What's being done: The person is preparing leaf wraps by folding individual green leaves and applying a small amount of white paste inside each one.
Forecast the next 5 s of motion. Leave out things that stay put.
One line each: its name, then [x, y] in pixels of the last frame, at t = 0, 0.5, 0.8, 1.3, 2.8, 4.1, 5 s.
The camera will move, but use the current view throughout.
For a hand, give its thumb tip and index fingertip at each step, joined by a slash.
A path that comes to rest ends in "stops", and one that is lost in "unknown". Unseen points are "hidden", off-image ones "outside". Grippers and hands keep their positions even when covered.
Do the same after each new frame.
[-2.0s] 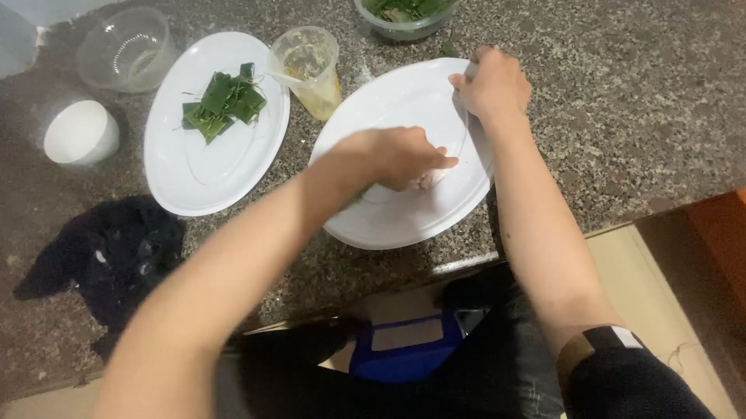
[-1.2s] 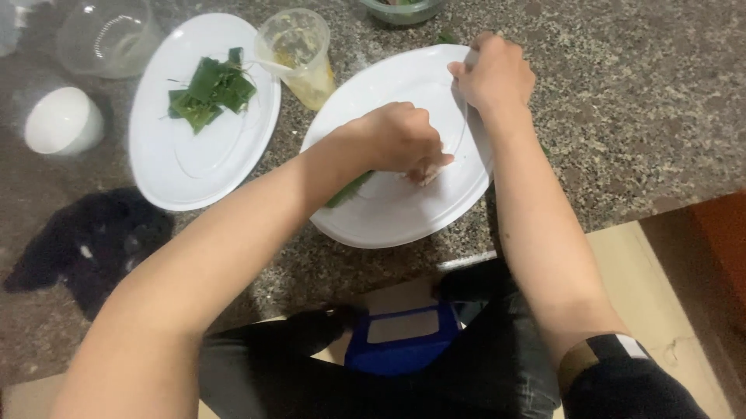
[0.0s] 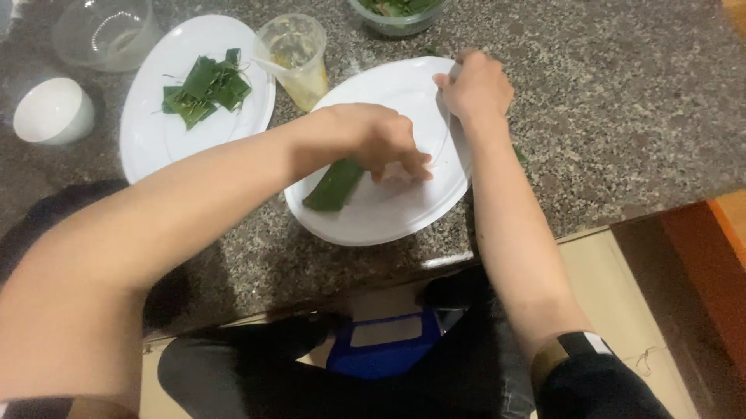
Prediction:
lump of white paste: [399, 175] [407, 175] [417, 161] [424, 161] hidden hidden hidden
left hand: [430, 176]/[394, 184] [406, 169]/[422, 176] [414, 176]/[423, 145] [419, 165]/[404, 185] [409, 182]/[427, 172] [435, 166]/[412, 177] [413, 174]/[413, 178]

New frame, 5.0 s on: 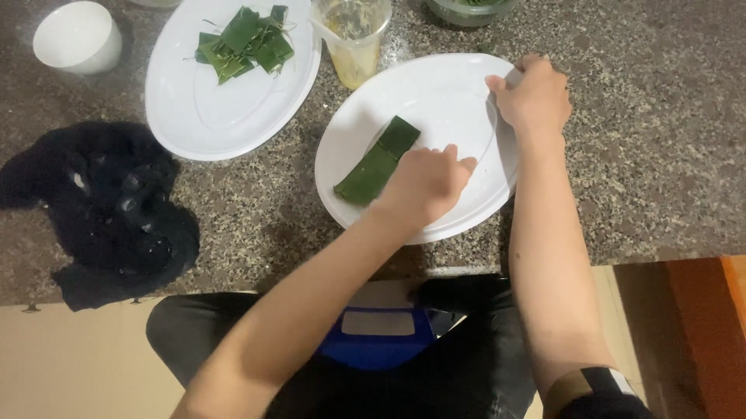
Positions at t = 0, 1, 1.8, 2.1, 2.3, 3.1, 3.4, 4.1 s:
lump of white paste: hidden [460, 155] [451, 168] [452, 170] [452, 172] [442, 168] stops
left hand: [448, 177]/[447, 181] [454, 164]/[473, 151] [429, 166]/[457, 147] [450, 177]/[458, 147] [446, 184]/[460, 151] [449, 172]/[472, 147] [403, 151]/[410, 109] [398, 164]/[400, 140]
right hand: [493, 79]/[519, 70] [490, 78]/[520, 68] [492, 78]/[519, 72] [491, 78]/[520, 70] [490, 79]/[520, 67] [490, 79]/[519, 65] [489, 74]/[521, 53] [410, 83]/[426, 66]

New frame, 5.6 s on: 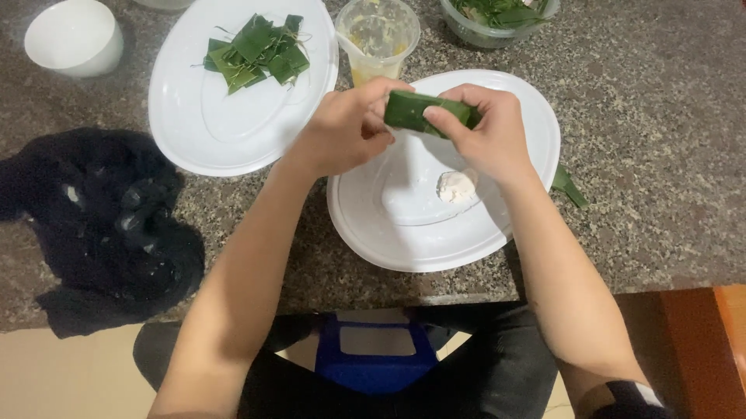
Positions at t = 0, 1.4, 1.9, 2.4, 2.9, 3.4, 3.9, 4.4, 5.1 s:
green banana leaf piece: [429, 114] [396, 135] [382, 159] [370, 173] [368, 170] [379, 162] [393, 146] [399, 156] [412, 117]
torn green leaf piece: hidden [435, 135] [416, 158] [413, 170] [439, 153] [431, 147] [429, 125] [511, 87] [545, 130]
left hand: [391, 138]/[412, 95] [413, 120]/[389, 138] [408, 147]/[409, 155] [395, 163]/[388, 175] [394, 161]/[401, 165] [403, 144]/[405, 160] [411, 110]/[387, 144] [419, 131]/[400, 152] [425, 126]/[408, 84]
right hand: [430, 109]/[435, 116] [421, 122]/[413, 123] [418, 139]/[405, 147] [407, 148]/[401, 157] [429, 136]/[417, 143] [408, 138]/[407, 130] [427, 113]/[424, 133] [467, 76]/[470, 76] [419, 121]/[419, 101]

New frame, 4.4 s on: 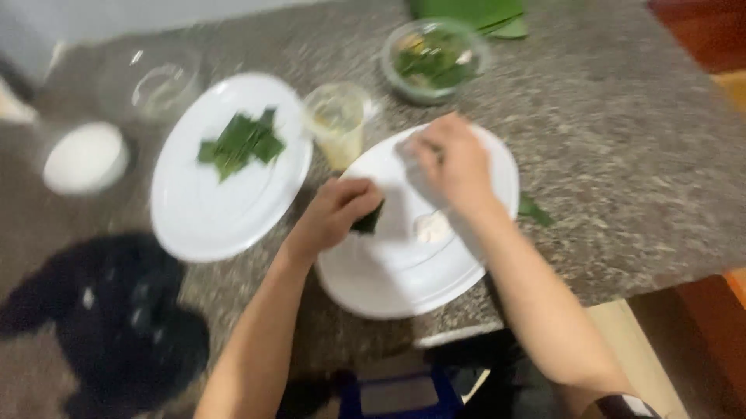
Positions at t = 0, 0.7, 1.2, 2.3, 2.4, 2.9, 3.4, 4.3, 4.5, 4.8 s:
green banana leaf piece: [367, 218] [372, 183] [397, 151] [671, 99] [677, 100] [722, 106] [688, 95] [503, 120] [479, 128] [423, 176]
torn green leaf piece: [437, 154] [463, 186] stops
thin green leaf strip: hidden hidden hidden hidden hidden hidden hidden [443, 55] [448, 53] [400, 151]
left hand: [377, 196]/[365, 215] [384, 190]/[363, 159] [263, 138]/[262, 118] [414, 234]/[424, 231] [414, 230]/[422, 227] [533, 231]/[536, 231] [502, 142]/[525, 136] [431, 49]/[447, 42] [441, 44]/[453, 33] [388, 141]/[400, 127]
right hand: [412, 144]/[415, 144] [377, 187]/[373, 171] [407, 147]/[405, 148] [666, 103]/[693, 101] [671, 105]/[699, 104] [716, 112]/[744, 110] [683, 94]/[705, 92] [503, 106]/[497, 95] [473, 119]/[469, 114] [397, 179]/[403, 172]

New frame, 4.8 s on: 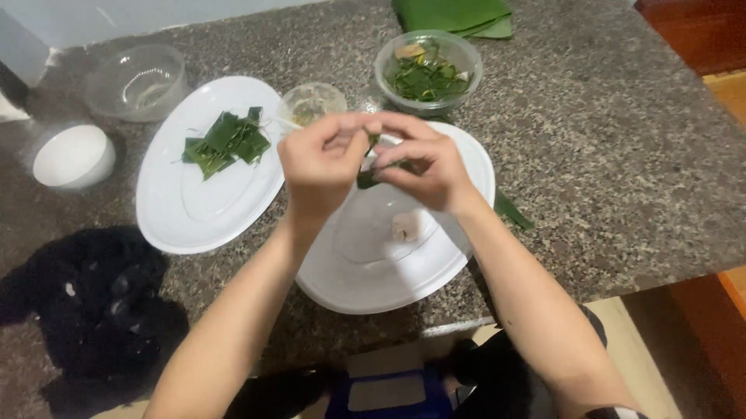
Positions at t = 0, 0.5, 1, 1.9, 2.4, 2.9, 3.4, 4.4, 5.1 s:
green banana leaf piece: [396, 166] [368, 165] [377, 145] [369, 183] [369, 175] [335, 168] [351, 166] [346, 168] [350, 183]
thin green leaf strip: [372, 141] [337, 182] [350, 215] [332, 171] [365, 186] [331, 164] [348, 169] [351, 163] [348, 170]
left hand: [359, 131]/[370, 117] [331, 166]/[335, 163] [367, 202]/[369, 201] [348, 173]/[342, 170] [354, 176]/[359, 173] [326, 158]/[327, 162] [338, 167]/[335, 160] [327, 162]/[330, 163] [335, 168]/[338, 159]
right hand: [370, 170]/[375, 163] [361, 172]/[364, 166] [376, 141]/[384, 134] [362, 190]/[361, 183] [362, 181]/[358, 170] [363, 191]/[359, 140] [369, 164]/[377, 150] [371, 167]/[379, 170] [366, 173]/[367, 174]

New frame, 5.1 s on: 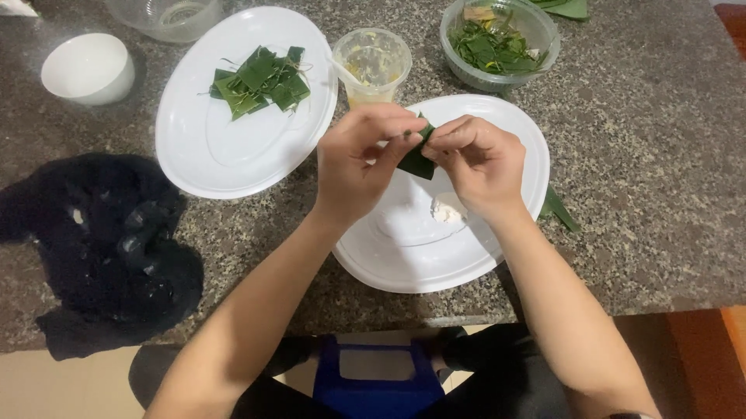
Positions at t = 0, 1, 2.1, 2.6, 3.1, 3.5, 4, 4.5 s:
green banana leaf piece: [418, 151] [423, 161] [408, 166] [411, 163] [412, 161] [413, 163] [412, 164] [404, 164]
thin green leaf strip: [420, 136] [428, 137] [415, 153] [418, 154] [419, 150] [416, 152] [417, 152] [411, 148]
left hand: [413, 131]/[420, 121] [425, 152]/[432, 140] [419, 150]/[411, 151] [418, 157]/[415, 156] [413, 149]/[417, 148] [414, 151]/[416, 152] [414, 150]/[415, 152] [404, 139]/[404, 146]
right hand: [432, 144]/[434, 145] [430, 149]/[446, 141] [417, 157]/[418, 140] [420, 156]/[424, 145] [423, 157]/[427, 145] [424, 154]/[421, 141] [425, 155]/[424, 147] [425, 160]/[429, 159]

